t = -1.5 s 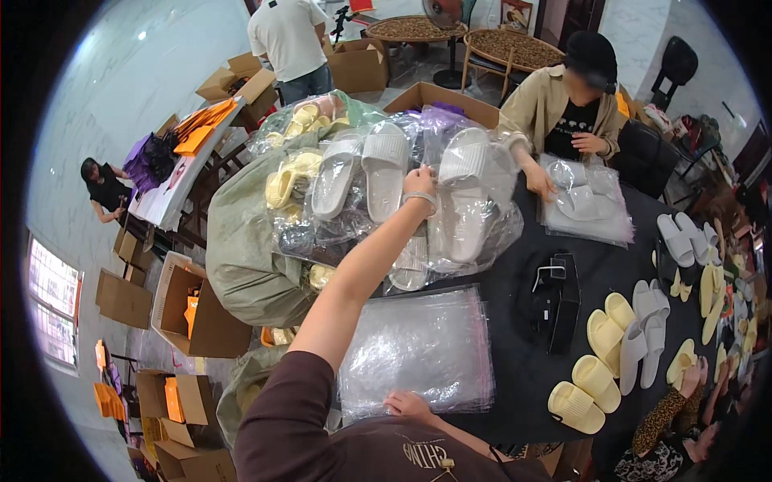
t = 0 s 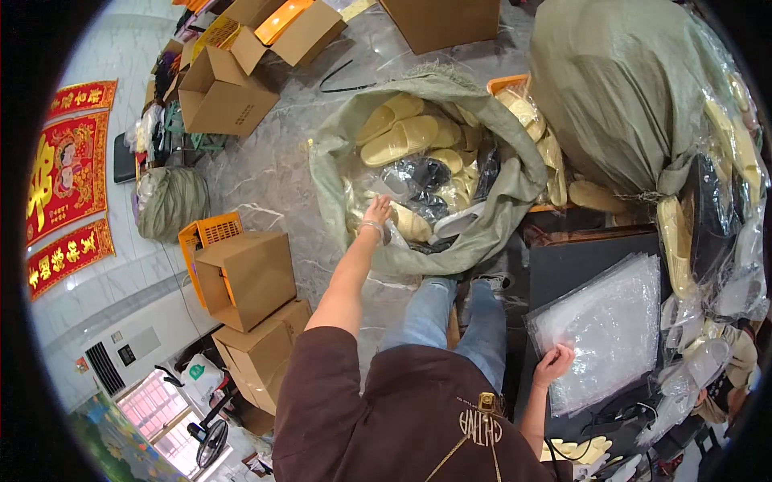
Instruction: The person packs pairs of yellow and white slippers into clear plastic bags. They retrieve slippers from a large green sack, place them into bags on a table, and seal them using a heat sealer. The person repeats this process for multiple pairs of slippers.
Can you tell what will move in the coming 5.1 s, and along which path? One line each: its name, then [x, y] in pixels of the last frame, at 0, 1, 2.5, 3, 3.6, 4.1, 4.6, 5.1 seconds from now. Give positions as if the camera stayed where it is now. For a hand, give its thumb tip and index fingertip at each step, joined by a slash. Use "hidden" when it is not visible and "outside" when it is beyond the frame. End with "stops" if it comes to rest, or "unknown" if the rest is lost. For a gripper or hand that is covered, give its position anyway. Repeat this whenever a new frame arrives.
pair of yellow slippers: [404, 219] [397, 215] [594, 357] [596, 350] [599, 351] [599, 351] [596, 338] [609, 400]
clear plastic bag: [396, 217] [382, 211] [602, 359] [597, 337] [601, 342] [599, 336] [599, 330] [603, 336]
left hand: [382, 219]/[392, 206] [365, 199]/[363, 189] [616, 299]/[618, 276] [597, 264]/[590, 265] [567, 288]/[563, 285] [583, 263]/[573, 257] [582, 259]/[573, 257] [601, 274]/[590, 278]
right hand: [557, 349]/[559, 345] [555, 347]/[559, 344] [581, 404]/[587, 403] [603, 384]/[600, 376] [605, 393]/[600, 379] [596, 375]/[609, 371] [585, 342]/[601, 331] [601, 408]/[610, 404]

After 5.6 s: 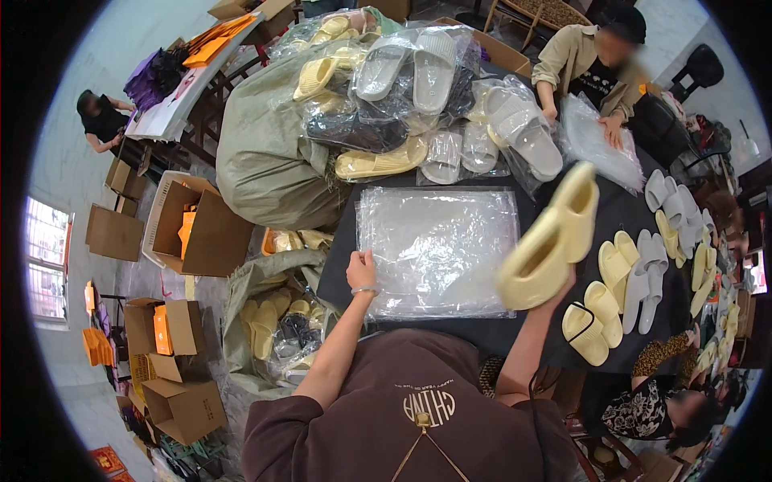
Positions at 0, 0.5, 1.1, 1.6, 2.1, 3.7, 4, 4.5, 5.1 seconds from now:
pair of yellow slippers: [552, 241] [436, 258] [474, 253] [473, 254] [475, 253] [475, 254] [412, 260] [425, 224] [512, 246]
left hand: [369, 251]/[365, 257] [373, 260]/[363, 254] [381, 231]/[372, 231] [372, 206]/[372, 213] [377, 285]/[373, 292] [382, 288]/[382, 272] [384, 320]/[392, 306] [381, 320]/[390, 307] [376, 262]/[353, 253]
right hand: [557, 254]/[551, 240] [438, 263]/[442, 263] [474, 255]/[484, 247] [474, 255]/[484, 248] [473, 254]/[485, 248] [477, 252]/[485, 246] [423, 270]/[420, 266] [430, 230]/[430, 224] [521, 243]/[527, 246]

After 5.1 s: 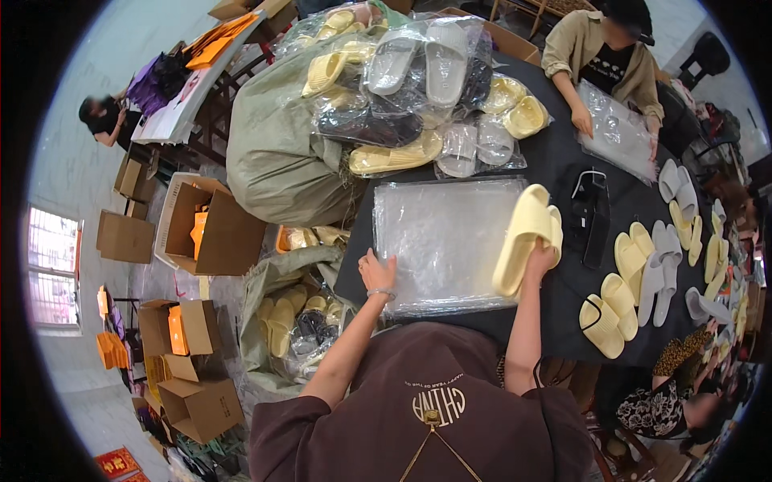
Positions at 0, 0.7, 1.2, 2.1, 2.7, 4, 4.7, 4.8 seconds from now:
pair of yellow slippers: [528, 239] [521, 277] [441, 247] [422, 246] [495, 231] [544, 336] [604, 348] [623, 337]
stack of clear plastic bags: [450, 246] [439, 246] [445, 246] [432, 257] stops
left hand: [392, 258]/[368, 250] [391, 248]/[380, 246] [388, 250]/[373, 247] [368, 249]/[364, 246] [372, 248]/[364, 251] [364, 265]/[365, 255] stops
right hand: [538, 236]/[543, 238] [529, 277]/[526, 273] [438, 260]/[439, 255] [427, 251]/[429, 246] [500, 225]/[505, 223] [537, 342]/[541, 335] [607, 350]/[606, 348] [629, 344]/[631, 341]

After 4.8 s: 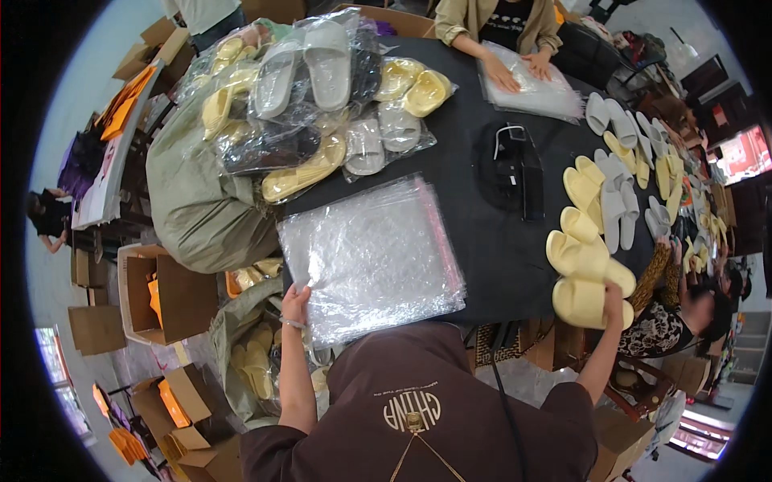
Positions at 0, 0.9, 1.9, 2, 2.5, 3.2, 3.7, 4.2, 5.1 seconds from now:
pair of yellow slippers: [587, 282] [597, 252] stops
stack of clear plastic bags: [372, 260] [367, 259] [366, 259] [365, 260] [360, 243] [361, 248] [358, 241] [379, 245] [379, 246]
left hand: [308, 288]/[306, 279] [301, 280]/[307, 277] [304, 278]/[307, 276] [304, 279]/[306, 278] [295, 277]/[294, 271] [281, 272]/[277, 254] [280, 264]/[278, 258] [319, 240]/[314, 239] [328, 283]/[311, 282]
right hand: [599, 283]/[599, 279] [438, 240]/[453, 223] [421, 237]/[439, 233] [421, 236]/[443, 229] [429, 241]/[430, 238] [446, 239]/[444, 219] [438, 238]/[438, 224] [444, 221]/[454, 202] [446, 247]/[462, 222]

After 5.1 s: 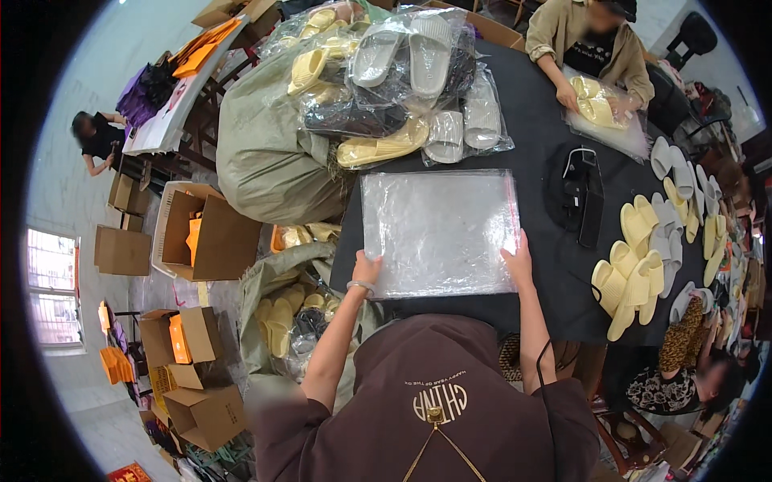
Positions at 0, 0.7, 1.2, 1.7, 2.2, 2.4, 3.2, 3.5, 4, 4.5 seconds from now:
pair of white slippers: hidden hidden hidden [324, 368] [320, 369] [324, 371] [292, 327] [269, 271] [410, 217] [425, 252]
clear plastic bag: hidden hidden hidden [324, 368] [318, 370] [322, 372] [291, 332] [266, 275] [410, 220] [430, 253]
left hand: [381, 257]/[365, 252] [382, 267]/[366, 262] [363, 306]/[352, 298] [343, 373]/[339, 369] [330, 366]/[330, 363] [336, 371]/[335, 368] [268, 366]/[266, 360] [222, 319]/[221, 312] [363, 253]/[363, 248] [446, 315]/[449, 315]
right hand: [503, 251]/[523, 231] [446, 257]/[443, 242] [410, 266]/[406, 255] [413, 264]/[408, 253] [413, 266]/[407, 253] [413, 265]/[407, 253] [409, 267]/[405, 255] [395, 268]/[394, 255] [510, 229]/[484, 214] [495, 247]/[510, 232]

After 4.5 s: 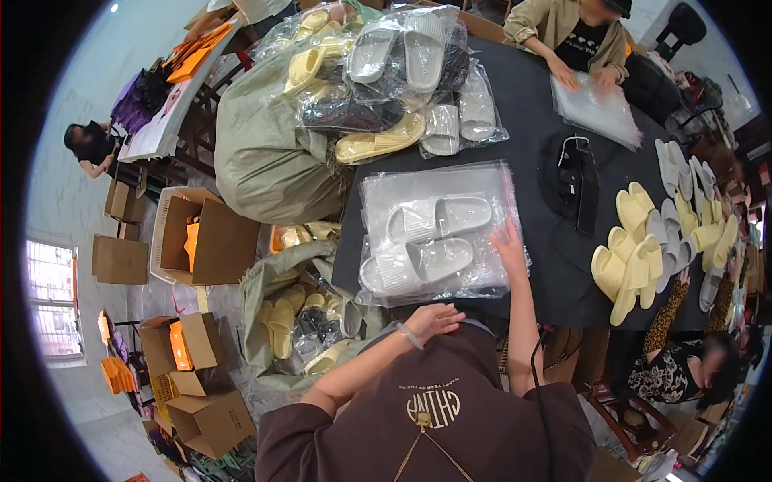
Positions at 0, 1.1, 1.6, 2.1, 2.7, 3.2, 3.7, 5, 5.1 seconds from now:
pair of white slippers: [426, 242] [426, 242] [420, 244] [410, 245] [461, 217] [570, 183] [522, 206] [414, 230] [413, 232]
clear plastic bag: [431, 242] [430, 245] [429, 244] [428, 241] [438, 232] [439, 225] [435, 227] [440, 231] [439, 232]
left hand: [449, 303]/[453, 303] [352, 218]/[352, 227] [364, 267]/[363, 267] [360, 267]/[363, 270] [375, 281]/[377, 279] [379, 281]/[371, 273] [377, 281]/[370, 281] [382, 286]/[376, 292] [378, 285]/[374, 291]
right hand: [495, 235]/[508, 220] [494, 233]/[486, 225] [445, 249]/[439, 230] [421, 254]/[415, 241] [478, 222]/[474, 212] [582, 194]/[582, 181] [544, 195]/[545, 181] [420, 233]/[428, 211] [436, 239]/[441, 220]

